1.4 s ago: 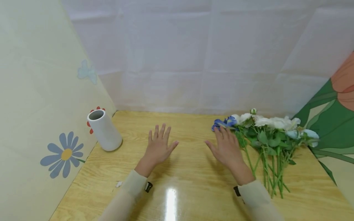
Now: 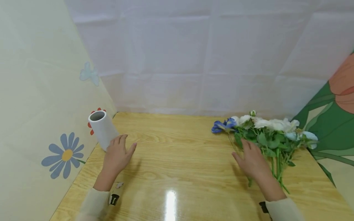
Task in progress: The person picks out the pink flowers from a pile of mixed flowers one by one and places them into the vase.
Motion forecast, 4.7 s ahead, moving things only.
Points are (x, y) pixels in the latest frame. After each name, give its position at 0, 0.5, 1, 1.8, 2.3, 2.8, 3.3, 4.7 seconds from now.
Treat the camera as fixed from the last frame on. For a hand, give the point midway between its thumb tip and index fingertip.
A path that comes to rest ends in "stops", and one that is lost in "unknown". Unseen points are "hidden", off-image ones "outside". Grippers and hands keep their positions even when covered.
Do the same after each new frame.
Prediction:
white ceramic vase: (104, 131) (104, 131) (104, 131) (106, 131) (106, 131) (107, 132) (112, 136) (137, 148)
blue iris flower: (225, 127) (225, 127) (225, 127) (225, 127) (225, 127) (223, 127) (222, 126) (209, 123)
left hand: (138, 140) (122, 140) (109, 136) (106, 124) (107, 121) (109, 122) (114, 126) (142, 140)
right hand: (244, 145) (246, 147) (249, 152) (247, 161) (247, 163) (247, 163) (244, 159) (227, 153)

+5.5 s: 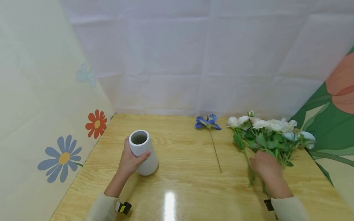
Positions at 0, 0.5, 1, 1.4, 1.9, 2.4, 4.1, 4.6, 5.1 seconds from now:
white flower sprig with two blooms and a bud: (260, 135) (260, 135) (262, 133) (267, 125) (239, 123) (211, 125) (204, 132) stops
small white rose: (238, 139) (238, 139) (238, 139) (238, 139) (238, 139) (238, 139) (238, 139) (235, 132) (224, 133)
right hand: (260, 164) (272, 172) (274, 168) (277, 160) (253, 154) (228, 155) unknown

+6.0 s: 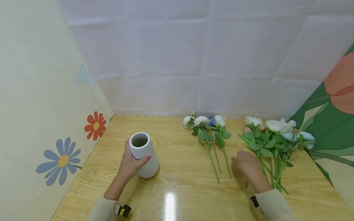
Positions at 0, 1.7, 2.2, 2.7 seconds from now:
wide white rose with broad leaves: (266, 144) hidden (253, 133) (235, 132)

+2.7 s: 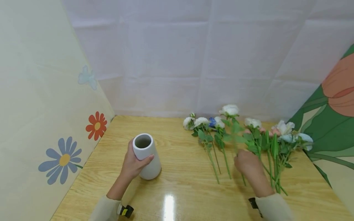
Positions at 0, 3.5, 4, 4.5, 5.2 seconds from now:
white ceramic vase: (147, 156) (164, 167) stops
wide white rose with broad leaves: (235, 133) (215, 135) stops
ruffled white rose: (256, 136) hidden (257, 133) (249, 122) (227, 121)
left hand: (153, 147) (173, 158) stops

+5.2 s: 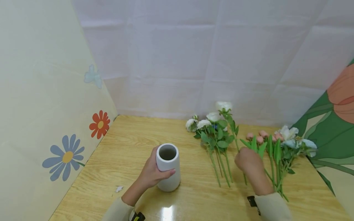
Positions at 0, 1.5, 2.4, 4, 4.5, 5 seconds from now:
ruffled white rose: (230, 123) (210, 131) stops
right hand: (248, 159) (227, 161) (228, 159) unknown

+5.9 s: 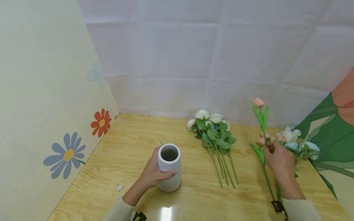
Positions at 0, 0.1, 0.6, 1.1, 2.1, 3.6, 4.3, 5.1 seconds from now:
white ceramic vase: (170, 168) (170, 168) (171, 168) (172, 168) (174, 170) stops
pink tulip: (264, 130) (264, 129) (263, 125) (258, 119) (246, 105) (213, 106) (195, 118) (183, 125)
left hand: (179, 159) (179, 159) (180, 159) (181, 159) (184, 161) stops
right hand: (274, 146) (273, 144) (268, 140) (260, 135) (239, 126) (204, 128) (191, 142) (184, 149)

